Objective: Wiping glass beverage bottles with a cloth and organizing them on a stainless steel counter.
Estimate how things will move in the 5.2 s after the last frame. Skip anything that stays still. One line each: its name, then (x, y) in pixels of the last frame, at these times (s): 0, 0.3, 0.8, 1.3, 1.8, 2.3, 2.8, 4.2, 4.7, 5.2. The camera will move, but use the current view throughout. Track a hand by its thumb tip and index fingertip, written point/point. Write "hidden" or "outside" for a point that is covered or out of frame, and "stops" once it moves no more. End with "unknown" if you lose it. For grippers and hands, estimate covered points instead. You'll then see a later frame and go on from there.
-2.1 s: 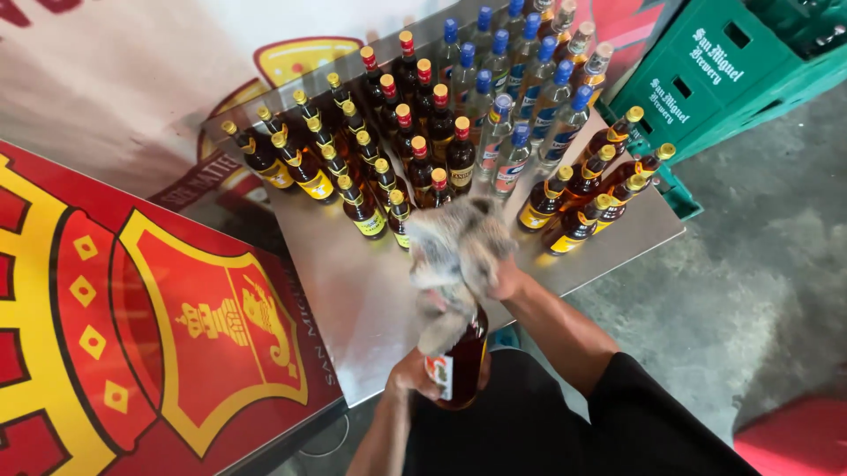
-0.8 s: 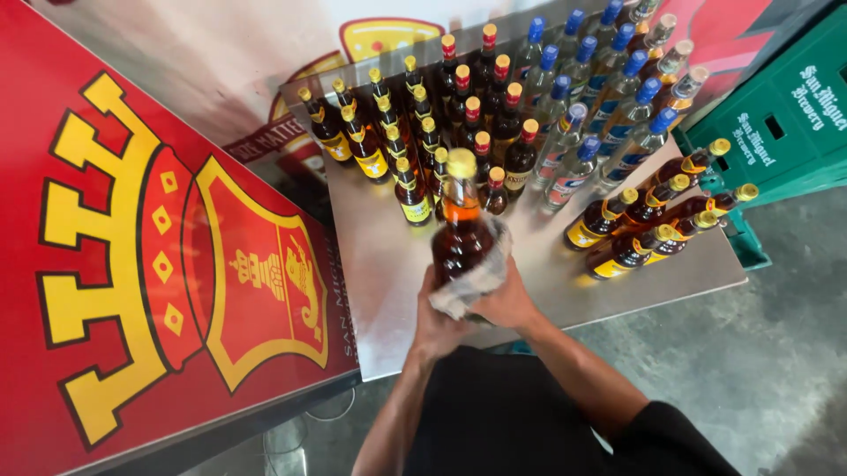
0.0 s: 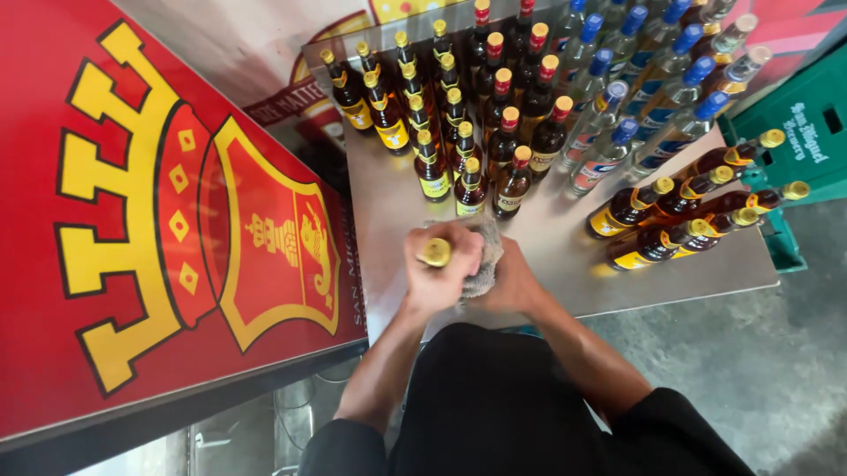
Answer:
gray cleaning cloth: (484, 259) (487, 260) (532, 277) (499, 310) (468, 266) (462, 279) (472, 271) (471, 277) (469, 275) (466, 285)
amber bottle with yellow label: (450, 258) hidden (428, 237) (404, 237) (365, 217) (344, 136) (343, 81) (356, 81) (342, 106) (342, 106)
left hand: (480, 238)/(471, 256) (408, 274)/(392, 283) (358, 229)/(380, 236) (411, 276)/(405, 291) (405, 242)/(408, 256) (368, 140)/(371, 151) (366, 99)/(360, 109) (384, 131)/(357, 101) (414, 218)/(404, 208) (400, 152)/(391, 137)
right hand: (456, 291)/(459, 251) (462, 278)/(452, 232) (547, 236)/(500, 218) (495, 250)/(465, 258) (465, 245)/(450, 248) (459, 273)/(459, 272) (468, 268)/(465, 269) (466, 282)/(465, 279) (474, 289)/(471, 284) (473, 297)/(468, 292)

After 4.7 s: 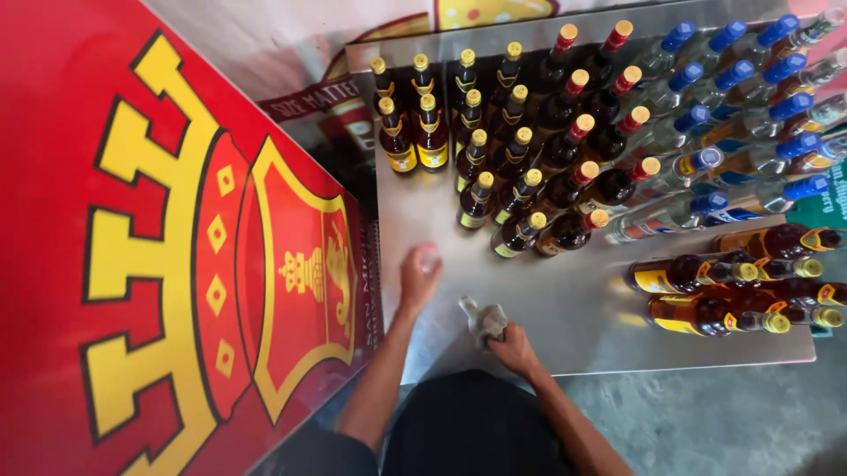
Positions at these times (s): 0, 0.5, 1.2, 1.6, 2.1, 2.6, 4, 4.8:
gray cleaning cloth: (484, 321) (480, 333) (466, 358) (486, 349) (465, 340) (502, 392) (581, 379) (523, 318)
left hand: (437, 254)/(428, 241) (437, 184)/(429, 164) (464, 329)/(462, 315) (478, 335)/(472, 330) (459, 352)/(456, 331) (502, 389)/(498, 359) (602, 395)/(604, 356) (537, 314)/(525, 295)
right hand: (489, 339)/(485, 331) (486, 347)/(481, 339) (478, 372)/(475, 356) (495, 342)/(494, 335) (501, 354)/(538, 302) (542, 353)/(559, 318) (619, 336)/(633, 316) (543, 307)/(575, 282)

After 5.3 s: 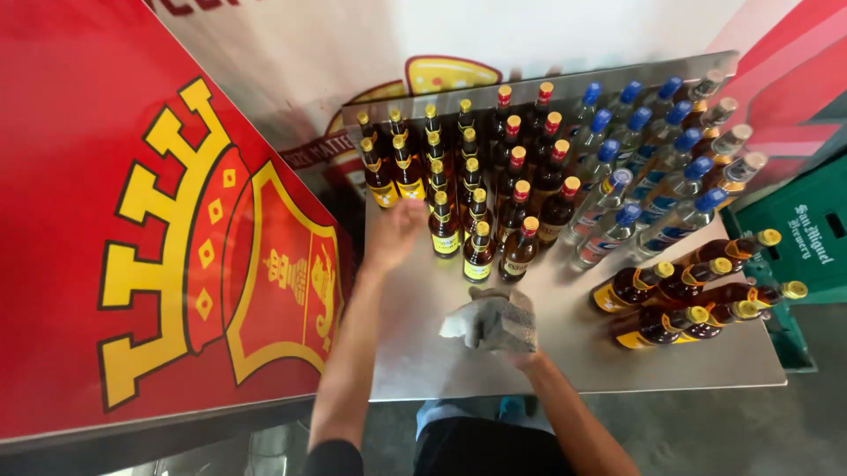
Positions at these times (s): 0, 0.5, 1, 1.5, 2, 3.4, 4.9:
gray cleaning cloth: (492, 323) (479, 310) (474, 303) (576, 363) (605, 394) (542, 382) (546, 325)
amber bottle with yellow label: (627, 288) (627, 288) (627, 288) (627, 288) (621, 308) (520, 384) (503, 415)
left hand: (423, 218)/(421, 204) (420, 145)/(419, 138) (404, 154)/(393, 134) (601, 291)/(599, 266) (654, 298)/(634, 306) (509, 377)/(489, 392) (474, 409)/(534, 428)
right hand: (509, 310)/(481, 295) (474, 298)/(472, 285) (465, 311)/(455, 299) (575, 343)/(552, 344) (607, 393)/(602, 371) (516, 373)/(506, 343) (540, 319)/(529, 305)

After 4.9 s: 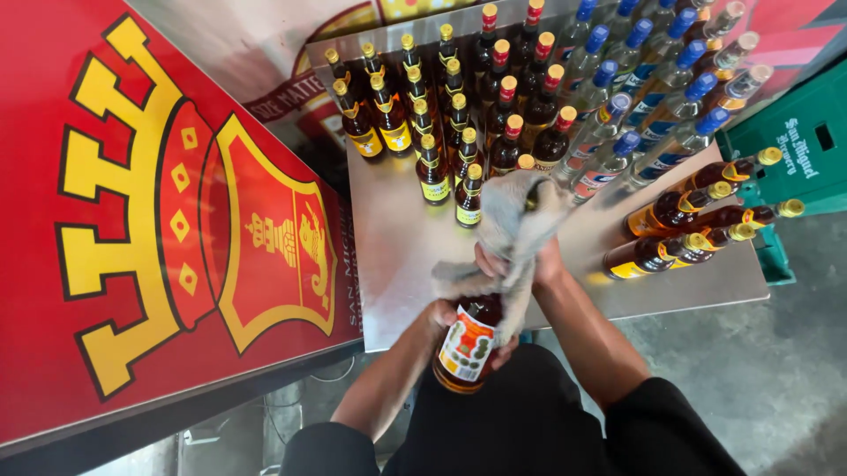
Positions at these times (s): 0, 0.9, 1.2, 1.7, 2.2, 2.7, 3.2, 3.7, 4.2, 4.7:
gray cleaning cloth: (513, 235) (483, 221) (501, 261) (507, 276) (516, 282) (534, 274) (527, 286) (502, 278) (514, 282) (545, 290)
amber bottle with yellow label: (476, 324) (479, 278) (474, 254) (454, 264) (450, 268) (463, 266) (455, 272) (470, 283) (475, 295) (484, 275)
left hand: (448, 322)/(508, 333) (495, 294)/(488, 260) (495, 291)/(471, 243) (497, 292)/(468, 234) (383, 247)/(394, 273) (355, 243)/(373, 273) (378, 268)/(378, 287) (488, 276)/(471, 294) (463, 315)/(442, 323) (411, 259)/(422, 271)
right hand: (507, 229)/(495, 218) (468, 229)/(466, 200) (502, 278)/(493, 259) (467, 271)/(485, 234) (525, 258)/(503, 246) (539, 235)/(506, 236) (527, 248)/(496, 255) (466, 296)/(467, 249) (513, 277)/(478, 257) (509, 303)/(515, 248)

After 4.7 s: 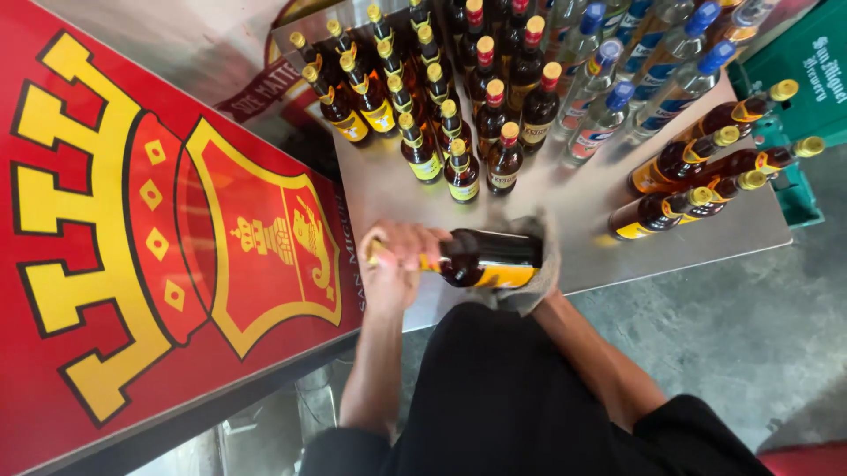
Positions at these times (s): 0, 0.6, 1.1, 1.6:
gray cleaning cloth: (540, 267) (479, 252) (529, 253) (544, 267)
amber bottle with yellow label: (470, 258) (452, 260) (467, 263) (461, 262)
left hand: (386, 250)/(403, 259) (459, 253)/(444, 276) (420, 283)/(409, 294) (330, 254)/(340, 275)
right hand: (501, 283)/(508, 224) (467, 296)/(464, 236) (503, 259)/(490, 223) (505, 279)/(493, 240)

